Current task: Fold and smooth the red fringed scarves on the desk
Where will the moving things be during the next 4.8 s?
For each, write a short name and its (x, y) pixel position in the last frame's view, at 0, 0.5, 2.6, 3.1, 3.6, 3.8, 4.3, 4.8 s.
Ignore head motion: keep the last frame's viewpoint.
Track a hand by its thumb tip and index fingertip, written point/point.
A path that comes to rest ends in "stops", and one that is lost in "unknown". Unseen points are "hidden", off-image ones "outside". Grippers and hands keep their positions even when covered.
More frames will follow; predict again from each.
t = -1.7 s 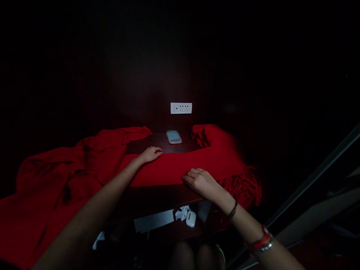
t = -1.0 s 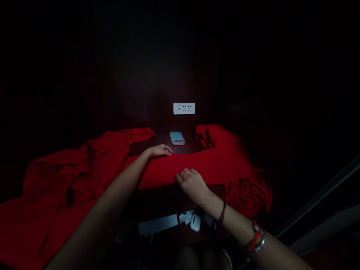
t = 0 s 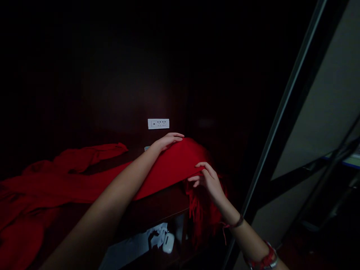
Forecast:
long red fringed scarf: (169, 167) (183, 179) (130, 187) (136, 185) (138, 183) (135, 182) (140, 183) (144, 179)
left hand: (183, 140)/(185, 137) (203, 149)/(205, 146) (1, 233)/(13, 202) (24, 176)/(18, 166) (115, 179)/(123, 174) (106, 179)/(115, 172) (123, 196)/(133, 187) (131, 177)/(141, 172)
right hand: (201, 168)/(198, 167) (220, 170)/(215, 171) (150, 182)/(150, 173) (150, 185)/(149, 180) (148, 187)/(148, 181) (149, 186)/(149, 180) (148, 196)/(144, 185) (152, 187)/(150, 180)

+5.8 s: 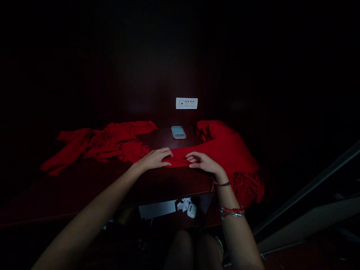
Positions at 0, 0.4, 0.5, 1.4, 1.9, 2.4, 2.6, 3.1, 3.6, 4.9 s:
long red fringed scarf: (179, 157) (184, 161) (183, 161) (178, 162) (184, 159) (182, 157) (182, 158) (184, 159) (185, 165) (197, 159)
left hand: (172, 162)/(172, 159) (179, 163)/(177, 159) (174, 160)/(176, 158) (159, 173)/(168, 167) (166, 165)/(175, 162) (164, 161)/(169, 159) (164, 162)/(166, 162) (178, 169)/(179, 169) (188, 155)/(189, 157) (191, 165)/(194, 162)
right hand: (189, 167)/(186, 159) (189, 164)/(188, 163) (188, 165)/(187, 165) (191, 177)/(187, 171) (195, 172)/(192, 174) (194, 174)/(191, 169) (195, 172)/(193, 172) (197, 173)/(196, 173) (198, 174)/(197, 176) (204, 175)/(200, 169)

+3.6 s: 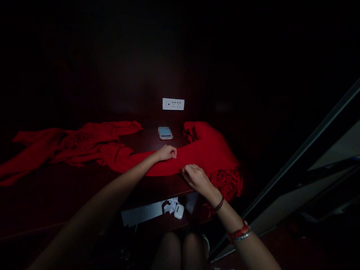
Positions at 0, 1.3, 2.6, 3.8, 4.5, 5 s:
long red fringed scarf: (172, 165) (183, 159) (181, 161) (186, 161) (157, 163) (153, 159)
left hand: (174, 156)/(176, 157) (177, 164)/(180, 162) (177, 176)/(176, 179) (181, 163)/(182, 153) (105, 158)/(106, 152) (90, 140)/(98, 136)
right hand: (184, 173)/(183, 175) (190, 174)/(186, 169) (195, 176)/(193, 178) (205, 154)/(207, 143) (184, 173)/(183, 163) (185, 172)/(183, 163)

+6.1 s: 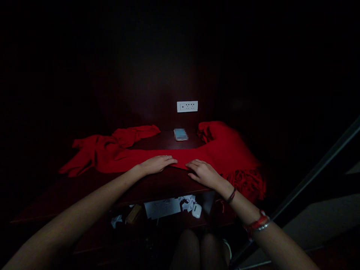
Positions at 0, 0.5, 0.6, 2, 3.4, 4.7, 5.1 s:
long red fringed scarf: (180, 157) (179, 158) (179, 158) (170, 162) (173, 163) (178, 163) (173, 163)
left hand: (168, 163)/(176, 162) (172, 171)/(174, 164) (168, 168)/(172, 166) (157, 158)/(160, 161) (165, 161)/(167, 153) (171, 159)/(167, 152) (164, 160)/(161, 152)
right hand: (190, 173)/(186, 166) (187, 167)/(187, 168) (187, 169)/(186, 169) (184, 175)/(178, 177) (184, 170)/(184, 161) (190, 154)/(195, 147) unknown

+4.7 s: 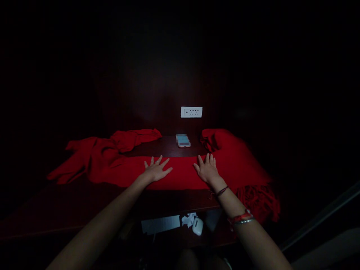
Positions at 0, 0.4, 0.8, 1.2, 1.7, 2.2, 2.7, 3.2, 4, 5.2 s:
long red fringed scarf: (180, 173) (175, 172) (181, 172) (171, 172) (174, 174) (177, 173) (177, 173) (172, 172) (179, 172) (168, 172)
left hand: (173, 168)/(168, 159) (165, 168)/(162, 159) (180, 173)/(178, 163) (159, 169)/(156, 161) (168, 163)/(168, 157) unknown

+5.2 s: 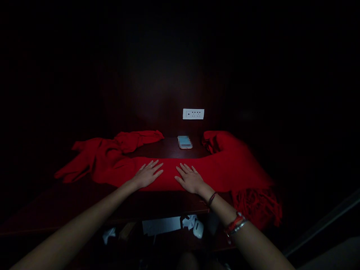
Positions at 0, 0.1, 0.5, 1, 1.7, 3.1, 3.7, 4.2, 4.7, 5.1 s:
long red fringed scarf: (170, 173) (168, 174) (171, 174) (168, 173) (170, 168) (214, 172) (197, 167) (194, 171) (197, 171) (199, 171)
left hand: (162, 171)/(162, 163) (155, 174)/(158, 166) (168, 163)/(170, 159) (163, 159)/(161, 160) (176, 148)/(177, 148) (243, 146)/(246, 142) (178, 179)/(183, 173) (170, 179)/(177, 177) (180, 179)/(182, 181) (180, 180)/(180, 181)
right hand: (176, 176)/(177, 167) (175, 176)/(177, 167) (181, 191)/(179, 182) (176, 184)/(174, 183) (192, 179)/(185, 170) (265, 174)/(264, 175) (269, 179)/(261, 173) (273, 179)/(263, 177) (233, 185)/(229, 181) (241, 185)/(236, 181)

